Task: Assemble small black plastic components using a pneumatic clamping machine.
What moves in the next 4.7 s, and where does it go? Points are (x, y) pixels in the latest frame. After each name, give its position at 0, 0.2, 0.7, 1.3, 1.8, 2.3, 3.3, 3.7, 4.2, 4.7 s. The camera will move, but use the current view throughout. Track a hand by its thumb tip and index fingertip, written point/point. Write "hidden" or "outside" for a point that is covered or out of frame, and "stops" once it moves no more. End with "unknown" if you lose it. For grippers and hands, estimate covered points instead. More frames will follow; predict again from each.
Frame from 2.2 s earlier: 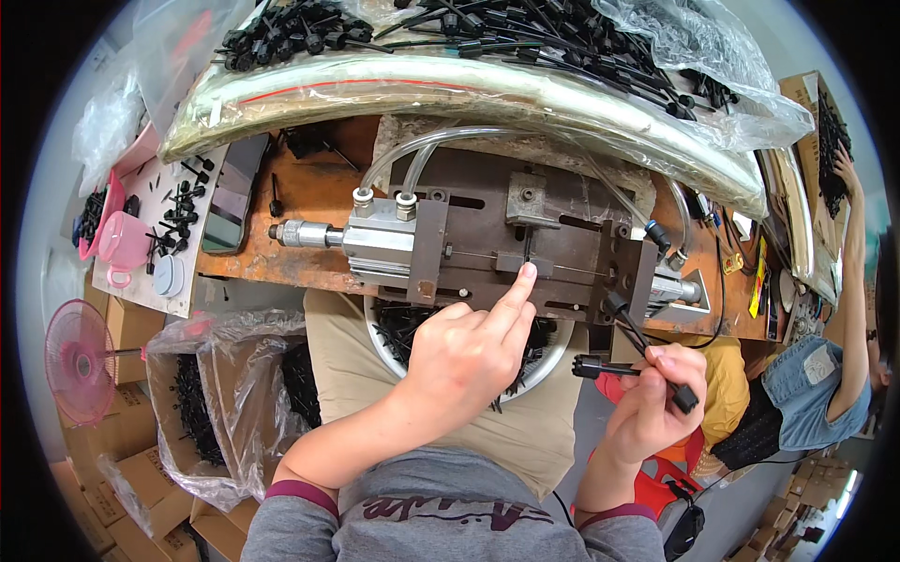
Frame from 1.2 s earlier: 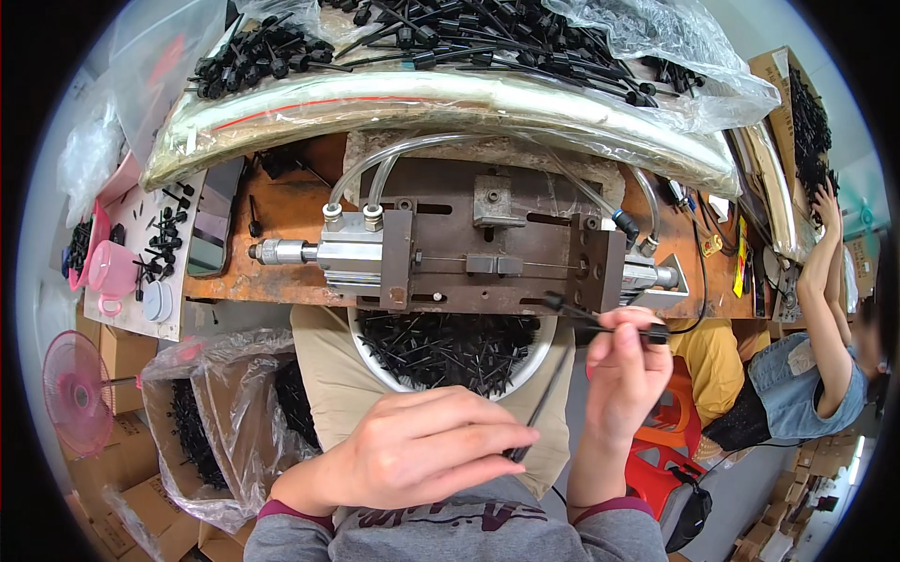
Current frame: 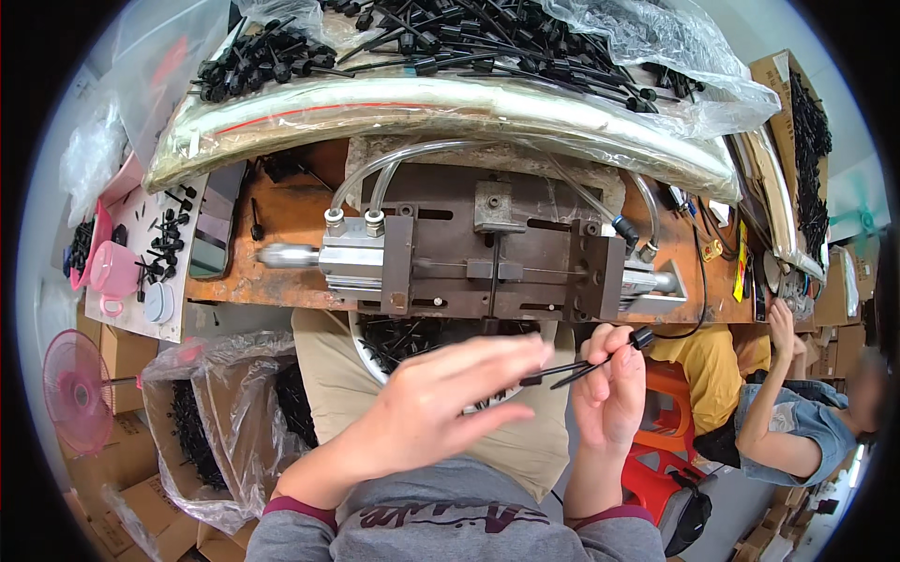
white basket of black parts: (429, 340) (429, 340) (429, 340) (429, 340) (429, 340) (429, 340) (447, 352) (438, 340) (435, 335) (463, 336)
black plastic stem: (560, 370) (543, 403) (496, 265) (496, 260) hidden hidden hidden hidden hidden hidden
black plastic stem: (605, 361) (616, 352) (623, 341) (532, 335) (499, 270) (497, 270) hidden hidden hidden hidden
left hand: (522, 401)/(539, 359) (512, 447)/(529, 414) (489, 343)/(493, 321) (491, 340)/(494, 320) (466, 435)/(473, 414) (466, 394)/(474, 364) (355, 326)/(336, 305) (325, 312)/(323, 292) (321, 320)/(320, 291) unknown
right hand: (628, 349)/(611, 343) (638, 345)/(619, 339) (675, 378)/(630, 325) (517, 388)/(528, 368) (498, 344)/(501, 326) (499, 336)/(506, 319) (467, 377)/(461, 341) (454, 370)/(454, 333) (483, 372)/(501, 333) (513, 324)/(523, 324)

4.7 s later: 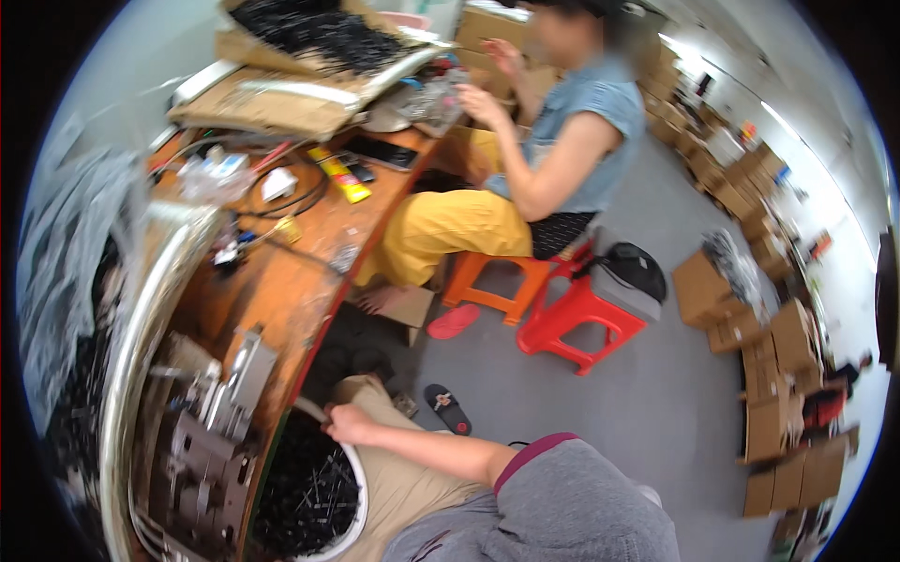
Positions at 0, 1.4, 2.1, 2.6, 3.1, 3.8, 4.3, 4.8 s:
white basket of black parts: (307, 489) (309, 457) (310, 462) (309, 465) (305, 464) (307, 469) (311, 471) (312, 478)

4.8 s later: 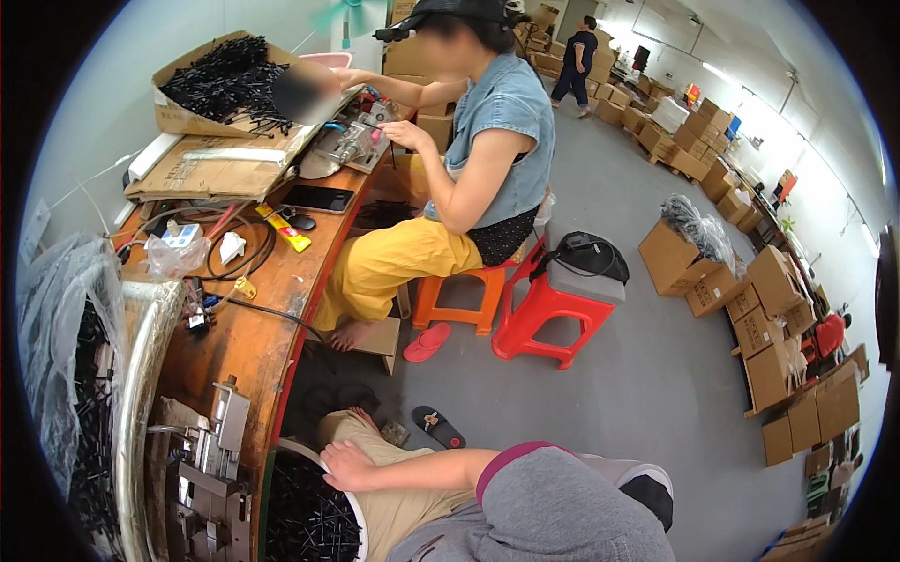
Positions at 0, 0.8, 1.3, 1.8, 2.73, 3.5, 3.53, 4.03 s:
white basket of black parts: (312, 509) (312, 525) (328, 531) (326, 525) (312, 493) stops
left hand: (274, 529)/(269, 534) outside outside outside outside outside outside outside
right hand: (327, 477)/(328, 460) (331, 477)/(333, 461) (337, 474)/(343, 458) (339, 466)/(344, 453) (326, 432)/(324, 416) (325, 428)/(328, 417) stops

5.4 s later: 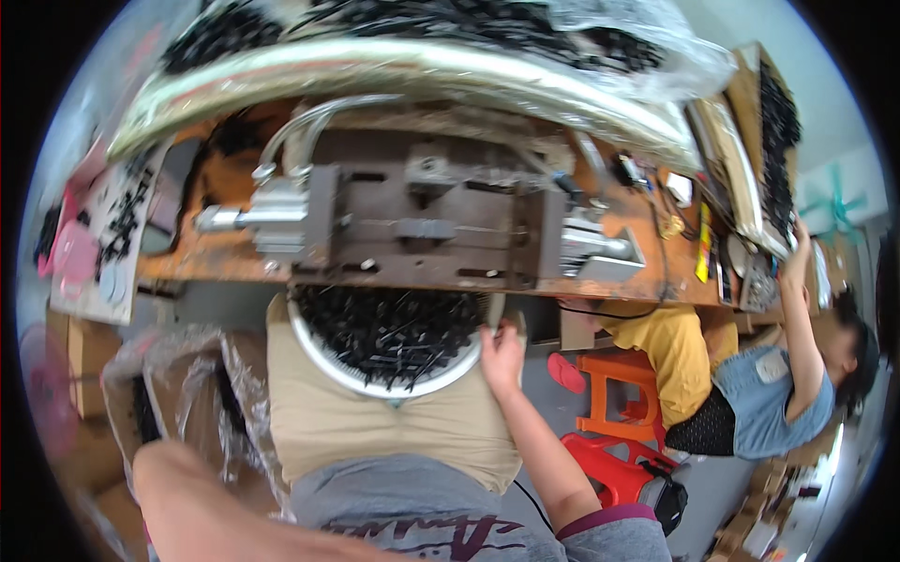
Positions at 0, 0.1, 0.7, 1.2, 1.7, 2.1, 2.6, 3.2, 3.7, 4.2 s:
left hand: outside outside (369, 487)/(417, 461) (424, 492)/(429, 476) (437, 433)/(431, 427) (466, 505)/(485, 492) (471, 488)/(483, 480) (464, 464)/(474, 454) (454, 453)/(459, 439) (453, 454)/(458, 440)
right hand: (484, 327)/(497, 325) (483, 326)/(496, 324) (485, 328)/(500, 325) (485, 326)/(500, 322) (484, 327)/(500, 321) (485, 326)/(501, 321) (483, 327)/(500, 321) (471, 362)/(488, 339) (592, 80)/(597, 62) (548, 64)/(543, 31)

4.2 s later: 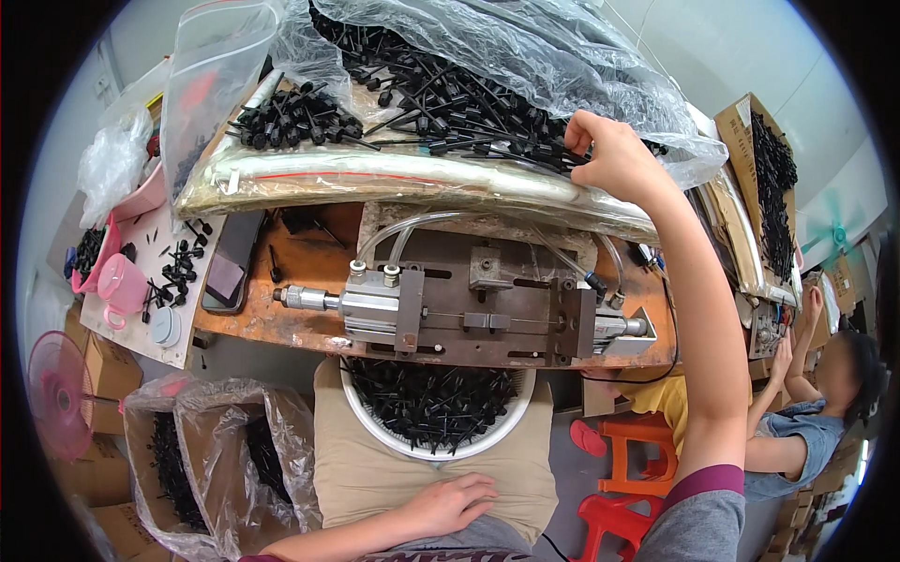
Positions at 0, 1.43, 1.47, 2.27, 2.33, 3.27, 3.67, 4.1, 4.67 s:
bunch of black plastic stems: (579, 155) (626, 124) (623, 127) (658, 122) (666, 130) (575, 398) (587, 394) (575, 407) (533, 412)
black plastic stem: hidden hidden hidden hidden hidden hidden hidden (493, 373) (441, 399)
left hand: (491, 508)/(495, 496) (492, 510)/(492, 504) (492, 510)/(492, 504) (491, 506)/(498, 493) (491, 503)/(501, 488) (479, 397)/(487, 373) (478, 382)/(485, 363) (484, 425)/(493, 398) (490, 443)/(490, 390)
right hand: (577, 172)/(572, 140) (606, 134)/(606, 132) (603, 136)/(606, 135) (639, 117)/(630, 117) (652, 121)/(639, 121) (542, 370)/(548, 347) (549, 384)/(566, 367) (546, 382)/(552, 361) (521, 398)/(523, 362)

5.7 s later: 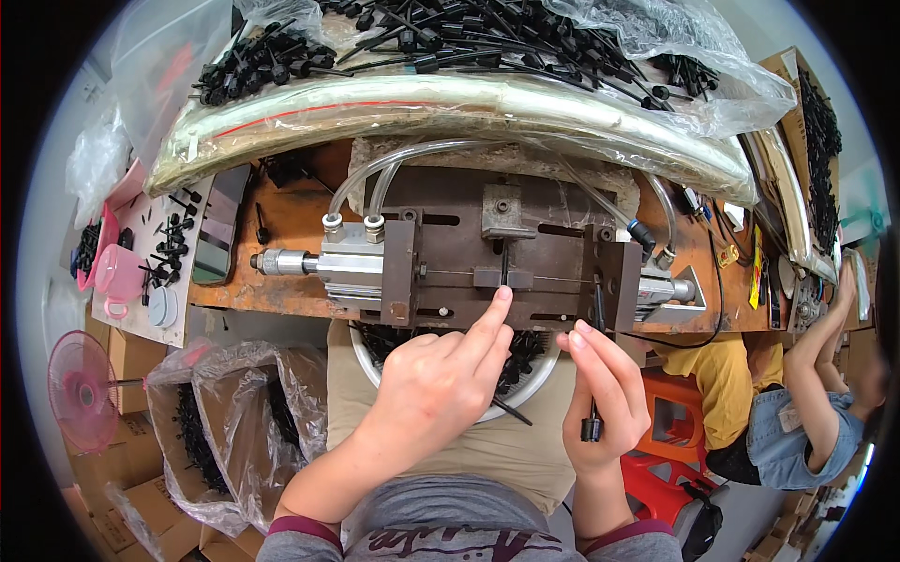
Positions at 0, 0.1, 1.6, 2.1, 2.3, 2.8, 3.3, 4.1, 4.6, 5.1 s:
bunch of black plastic stems: (595, 379) (598, 379) (611, 372) (631, 364) (574, 370) (505, 282) (506, 274) hidden hidden hidden
black plastic stem: (506, 407) (511, 404) (507, 412) (519, 402) (512, 402) (430, 428) (425, 374) (439, 410) hidden hidden
left hand: (495, 357)/(493, 335) (496, 355)/(493, 333) (482, 363)/(493, 341) (483, 356)/(496, 334) (486, 354)/(495, 332) (481, 427)/(471, 381) (424, 378)/(464, 365) (458, 419)/(476, 402) (381, 308)/(372, 299) unknown
right hand: (581, 357)/(577, 337) (584, 359)/(584, 339) (578, 367)/(606, 326) (576, 411)/(663, 341) (539, 389)/(579, 366) (498, 364)/(506, 340) (498, 350)/(505, 330) (555, 339)/(537, 342) (501, 365)/(494, 321) (575, 385)/(577, 360)

